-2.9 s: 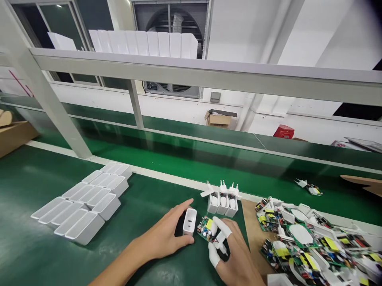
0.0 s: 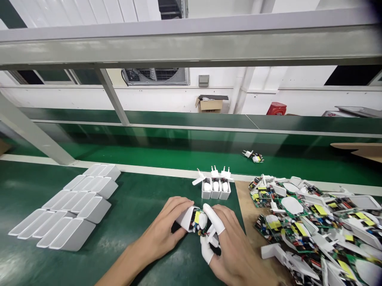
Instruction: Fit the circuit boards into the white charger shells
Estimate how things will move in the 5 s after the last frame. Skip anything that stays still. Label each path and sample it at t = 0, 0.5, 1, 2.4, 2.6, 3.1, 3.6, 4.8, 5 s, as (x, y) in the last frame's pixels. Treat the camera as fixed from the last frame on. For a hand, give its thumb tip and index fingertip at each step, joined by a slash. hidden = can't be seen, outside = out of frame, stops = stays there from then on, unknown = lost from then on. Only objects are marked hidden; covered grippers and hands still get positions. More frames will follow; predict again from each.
circuit board with white plug cap: (199, 221) (200, 221) (201, 220) (201, 221) (201, 223) (199, 218) (201, 218) (200, 209) (195, 203)
white charger shell: (187, 218) (187, 220) (189, 219) (189, 219) (192, 222) (199, 223) (201, 221) (199, 225) (202, 222)
left hand: (184, 221)/(195, 205) (187, 223)/(197, 206) (184, 223)/(195, 206) (187, 225)/(197, 208) (192, 233)/(200, 208) (182, 215)/(186, 194) (198, 242)/(182, 191) (199, 255)/(179, 191) (201, 249)/(182, 203)
right hand: (213, 235)/(205, 205) (213, 235)/(206, 205) (214, 236)/(205, 206) (213, 235)/(205, 207) (209, 235)/(203, 208) (200, 235)/(192, 220) (207, 231)/(193, 225) (203, 227)/(196, 218) (204, 220)/(195, 220)

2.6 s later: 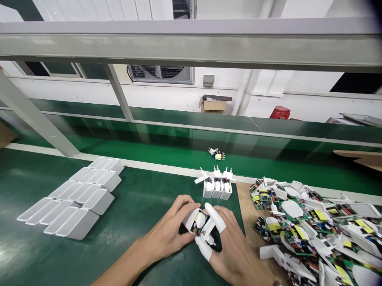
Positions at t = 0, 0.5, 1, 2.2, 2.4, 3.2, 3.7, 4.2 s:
circuit board with white plug cap: (200, 221) (193, 219) (195, 215) (197, 208) (193, 202) (185, 185) (191, 176) (199, 174)
white charger shell: (192, 220) (193, 223) (195, 218) (195, 223) (199, 223) (185, 188) (191, 180) (196, 181)
left hand: (193, 229)/(202, 206) (184, 211)/(188, 191) (199, 238)/(186, 188) (200, 250)/(183, 188) (202, 245)/(186, 199) (190, 196)/(183, 170) (197, 186)/(194, 160) (209, 184)/(205, 157)
right hand: (210, 232)/(206, 206) (201, 231)/(194, 216) (208, 228)/(195, 222) (204, 224)/(198, 215) (206, 217)/(196, 217) (199, 237)/(189, 222) unknown

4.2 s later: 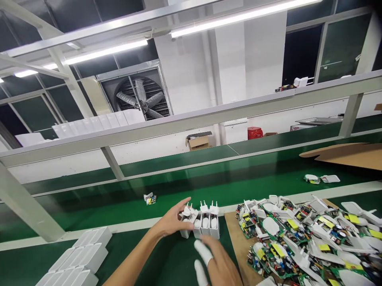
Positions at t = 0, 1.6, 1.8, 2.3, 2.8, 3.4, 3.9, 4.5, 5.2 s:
circuit board with white plug cap: (187, 218) (188, 230) stops
white charger shell: (186, 228) (188, 237) stops
circuit board with white plug cap: (150, 199) (130, 199) (136, 198) outside outside outside (163, 261) (161, 261) (159, 258)
white charger shell: (94, 257) (94, 257) (94, 257) (94, 257) outside (151, 276) (162, 263) (161, 269) (162, 269)
left hand: (194, 227)/(191, 198) (141, 203)/(138, 200) (146, 201)/(143, 198) outside/(167, 264) outside (160, 271)/(168, 246) outside/(173, 247) (177, 285)/(180, 250) (180, 283)/(183, 252)

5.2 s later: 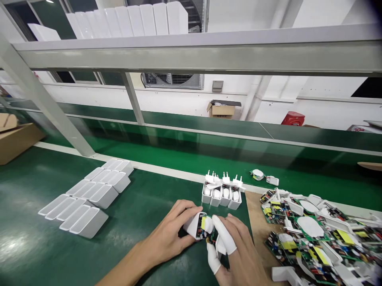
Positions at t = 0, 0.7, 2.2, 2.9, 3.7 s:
circuit board with white plug cap: (206, 226) (206, 227) (205, 227) (198, 227) (199, 230)
white charger shell: (193, 226) (194, 226) (195, 226) (199, 233) (199, 234)
left hand: (196, 230)/(204, 210) (195, 231)/(204, 210) (197, 235)/(204, 213) (199, 242)/(196, 198) (192, 228)/(195, 227)
right hand: (220, 243)/(215, 218) (221, 243)/(214, 219) (218, 242)/(212, 220) (212, 243)/(202, 232) (213, 242)/(201, 228)

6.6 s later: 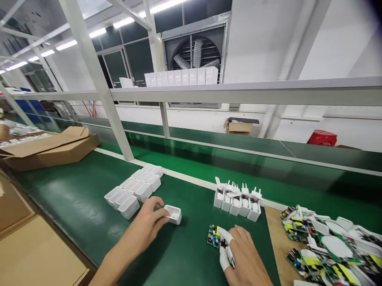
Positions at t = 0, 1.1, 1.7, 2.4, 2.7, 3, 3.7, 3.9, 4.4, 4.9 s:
circuit board with white plug cap: (215, 236) (227, 225) (226, 225) (228, 222) (228, 222) (228, 224) (219, 221) (223, 216) (223, 223) (222, 224)
white charger shell: (173, 214) (214, 216) (216, 218) (216, 219) (217, 219) (218, 221) (220, 223) (223, 219) (223, 224) (222, 224)
left hand: (165, 216)/(168, 219) (211, 226)/(219, 198) (212, 227)/(222, 198) (215, 229)/(223, 199) (214, 228)/(223, 199) (217, 232)/(224, 201) (216, 219)/(216, 195) (214, 222)/(212, 191) (218, 231)/(219, 197) (214, 212)/(219, 215)
right hand: (230, 247)/(219, 234) (242, 243)/(235, 217) (243, 246)/(235, 217) (243, 239)/(235, 213) (243, 237)/(236, 213) (241, 239)/(234, 213) (231, 237)/(217, 222) (233, 233)/(224, 218) (234, 238)/(222, 229) (231, 237)/(223, 226)

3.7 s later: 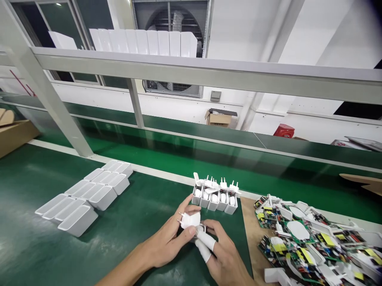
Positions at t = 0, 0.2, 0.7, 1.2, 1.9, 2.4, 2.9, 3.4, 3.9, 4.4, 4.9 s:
circuit board with white plug cap: (196, 226) (199, 221) (200, 228) (199, 229) (204, 223) (208, 219) (199, 227) (210, 215) (206, 219) (202, 223) (184, 186)
white charger shell: (196, 232) (199, 229) (199, 232) (199, 233) (202, 234) (200, 229) (200, 234) (202, 232) (200, 236) (199, 228) (184, 190)
left hand: (192, 227)/(193, 196) (189, 234)/(188, 193) (193, 245)/(196, 201) (190, 218)/(195, 221) (203, 246)/(201, 210) (207, 266)/(195, 200) (204, 270)/(184, 192) (206, 265)/(189, 195) (211, 266)/(197, 204) (199, 240)/(195, 197) (188, 196)/(178, 172)
right hand: (208, 243)/(193, 229) (210, 239)/(201, 227) (212, 244)/(199, 237) (208, 241)/(199, 232) (211, 229)/(199, 232) (210, 234)/(207, 218) (212, 245)/(200, 234) (212, 232)/(205, 221) (209, 233)/(198, 229) (205, 241)/(207, 216) (234, 213)/(243, 200)

